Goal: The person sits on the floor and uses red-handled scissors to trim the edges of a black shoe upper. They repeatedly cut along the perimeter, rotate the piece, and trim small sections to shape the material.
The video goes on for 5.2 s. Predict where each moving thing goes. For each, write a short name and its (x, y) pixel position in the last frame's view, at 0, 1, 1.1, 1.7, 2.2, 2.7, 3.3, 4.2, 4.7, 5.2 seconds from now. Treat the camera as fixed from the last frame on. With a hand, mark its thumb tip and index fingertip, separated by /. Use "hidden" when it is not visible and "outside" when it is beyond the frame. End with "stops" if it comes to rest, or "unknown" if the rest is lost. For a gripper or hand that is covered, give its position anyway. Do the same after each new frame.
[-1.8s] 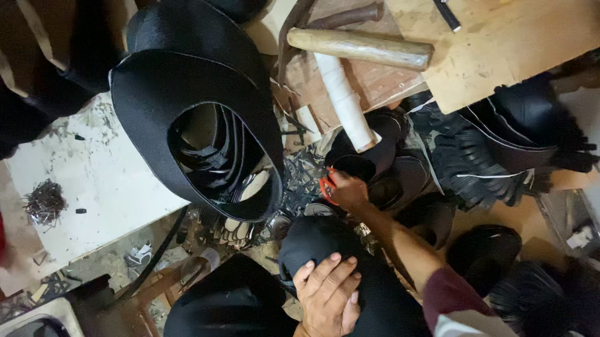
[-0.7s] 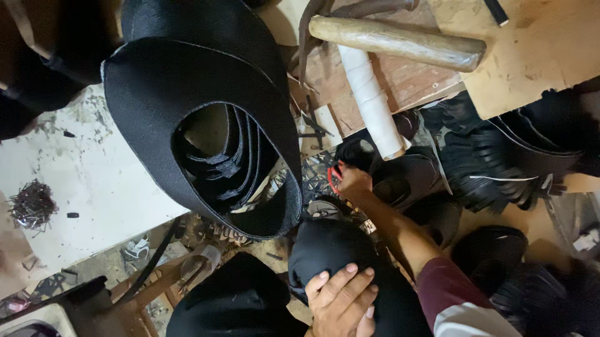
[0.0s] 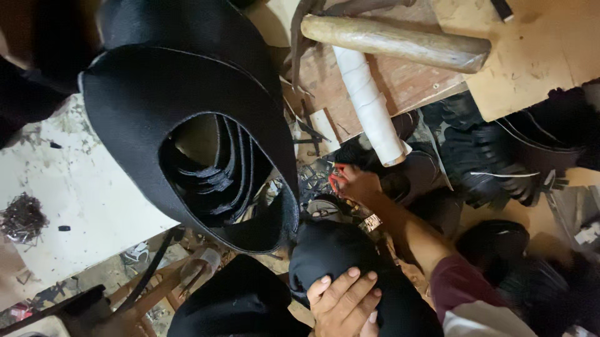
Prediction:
red-handled scissors: (336, 178) (428, 238) (444, 241) (367, 285) (362, 321) outside outside outside outside outside
black shoe upper: (183, 122) (216, 80) (233, 74) (338, 306) (320, 318) (306, 290) (289, 316) (317, 292) (319, 300) (316, 303)
left hand: (373, 304)/(376, 295) (294, 264)/(263, 239) (266, 256)/(262, 243) (315, 312)/(314, 297) outside/(269, 296) outside/(256, 316) outside/(249, 328) outside/(257, 317) outside/(263, 323) outside/(259, 329)
right hand: (330, 178)/(338, 161) (426, 238)/(429, 247) (445, 242)/(442, 244) (364, 327)/(367, 300) outside/(373, 329) outside outside outside outside outside

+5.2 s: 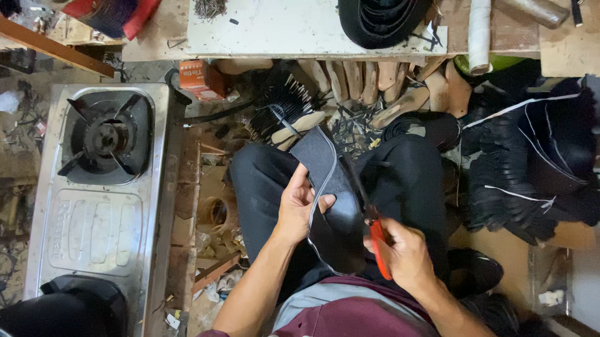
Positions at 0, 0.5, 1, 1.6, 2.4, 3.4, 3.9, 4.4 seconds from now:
red-handled scissors: (370, 215) (382, 208) (392, 237) (384, 222) (382, 219) (379, 214) (378, 223) (374, 219)
black shoe upper: (333, 201) (350, 231) (331, 236) (330, 236) (335, 239) (335, 233) (332, 230) (325, 230)
left hand: (334, 200)/(317, 154) (331, 199)/(331, 183) (322, 198)/(312, 167) (332, 201)/(323, 169) (336, 203)/(334, 190) (337, 211)/(334, 188) (331, 198)/(326, 179) (332, 203)/(327, 175)
right hand: (370, 238)/(371, 227) (366, 233)/(377, 226) (385, 266)/(400, 231) (384, 247)/(393, 219) (384, 243)/(392, 219) (380, 239)/(390, 220) (377, 246)/(386, 221) (374, 243)/(384, 221)

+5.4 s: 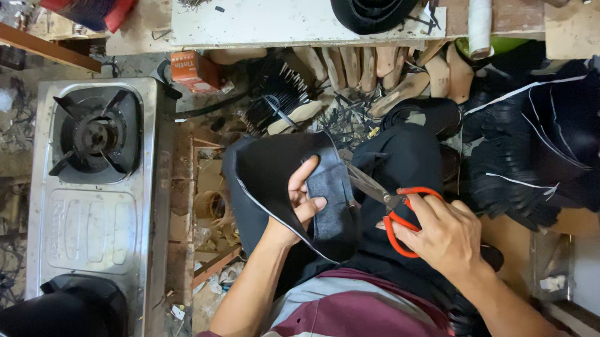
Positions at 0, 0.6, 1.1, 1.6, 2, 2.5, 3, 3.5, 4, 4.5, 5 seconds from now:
red-handled scissors: (392, 201) (401, 208) (409, 196) (389, 217) (380, 225) (378, 214) (369, 217) (364, 212) (389, 194) (368, 183) (445, 166)
black shoe upper: (300, 192) (292, 189) (288, 189) (300, 232) (295, 204) (321, 189) (305, 189) (299, 207) (296, 225) (316, 256) (344, 189)
left hand: (322, 205)/(317, 158) (314, 214)/(323, 165) (317, 203)/(313, 154) (318, 190)/(308, 161) (303, 177)/(282, 142) (319, 181)/(301, 142) (308, 187)/(283, 145) (309, 192)/(290, 150) (317, 189)/(297, 153) (352, 207)/(349, 187) (282, 171)/(320, 168)
right hand: (387, 228)/(409, 197) (404, 237)/(419, 199) (404, 222)/(412, 211) (384, 237)/(381, 221) (374, 253)/(387, 222) (373, 239)/(392, 210) (363, 240)/(382, 213) (363, 235)/(375, 210) (383, 217)/(379, 213) (369, 218)/(357, 205) (414, 203)/(421, 177)

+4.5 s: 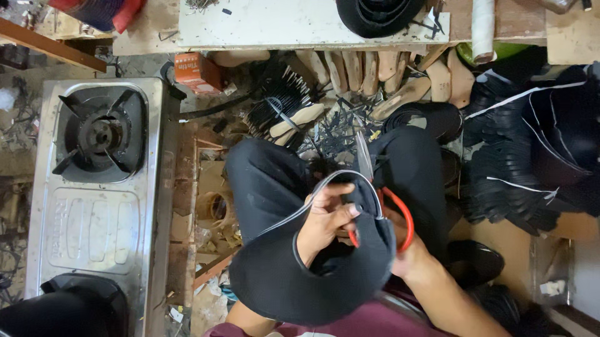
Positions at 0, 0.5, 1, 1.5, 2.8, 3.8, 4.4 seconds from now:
red-handled scissors: (371, 185) (447, 168) (437, 187) (376, 249) (557, 255) (451, 266) (437, 271)
black shoe upper: (319, 257) (347, 191) (354, 201) (357, 182) (530, 217) (484, 268) (478, 265)
left hand: (355, 209)/(352, 188) (286, 172)/(323, 169) (300, 149)/(304, 140) (303, 153)/(303, 128) (367, 203)/(378, 179) (369, 207)/(379, 192) (376, 141)/(380, 113)
right hand: (372, 220)/(360, 207) (417, 205)/(424, 180) (415, 233)/(412, 212) (401, 246)/(392, 231) (524, 261)/(543, 261) (447, 274)/(461, 273) (447, 264)/(453, 261)

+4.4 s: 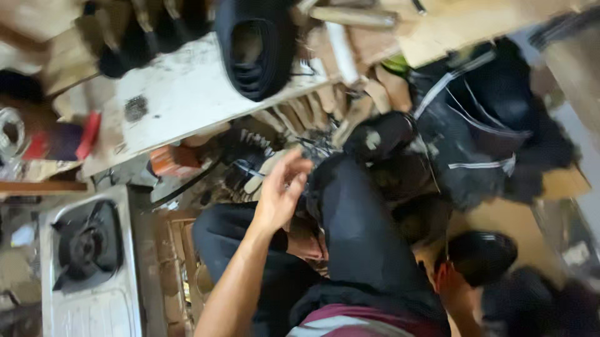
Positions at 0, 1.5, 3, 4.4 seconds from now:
red-handled scissors: (441, 274) (346, 192) (356, 232) (333, 231)
black shoe upper: (255, 45) (318, 269) (259, 245) (302, 239)
left hand: (303, 176)/(298, 152) (301, 220)/(300, 203) (282, 233)/(268, 184) (297, 235)/(274, 192)
right hand: (445, 264)/(453, 259) (331, 227)/(336, 207) (366, 259)/(365, 217) (336, 247)/(340, 227)

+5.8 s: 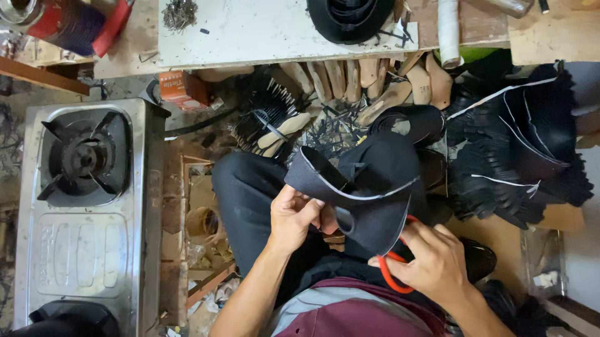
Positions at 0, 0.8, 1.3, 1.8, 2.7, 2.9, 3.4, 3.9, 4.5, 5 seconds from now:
red-handled scissors: (392, 257) (370, 235) (370, 226) (414, 200) (380, 207) (383, 195) (382, 193) (388, 220) (382, 238) (379, 234)
black shoe upper: (361, 197) (323, 237) (337, 223) (344, 199) (346, 233) (348, 224) (350, 226) (328, 241) (312, 234) (310, 242)
left hand: (321, 200)/(318, 180) (309, 200)/(292, 167) (317, 201)/(303, 175) (326, 208)/(305, 174) (329, 210)/(320, 191) (334, 199)/(322, 183) (333, 205)/(319, 189) (328, 202)/(309, 195) (319, 224)/(301, 220) (319, 228)/(300, 218)
right hand: (377, 262)/(395, 227) (394, 263)/(389, 225) (374, 250)/(388, 222) (398, 221)/(397, 200) (354, 231)/(367, 211) (358, 217)/(371, 194) (359, 219)/(372, 194) (359, 220)/(361, 206) (353, 228)/(356, 210) (353, 217)/(361, 207)

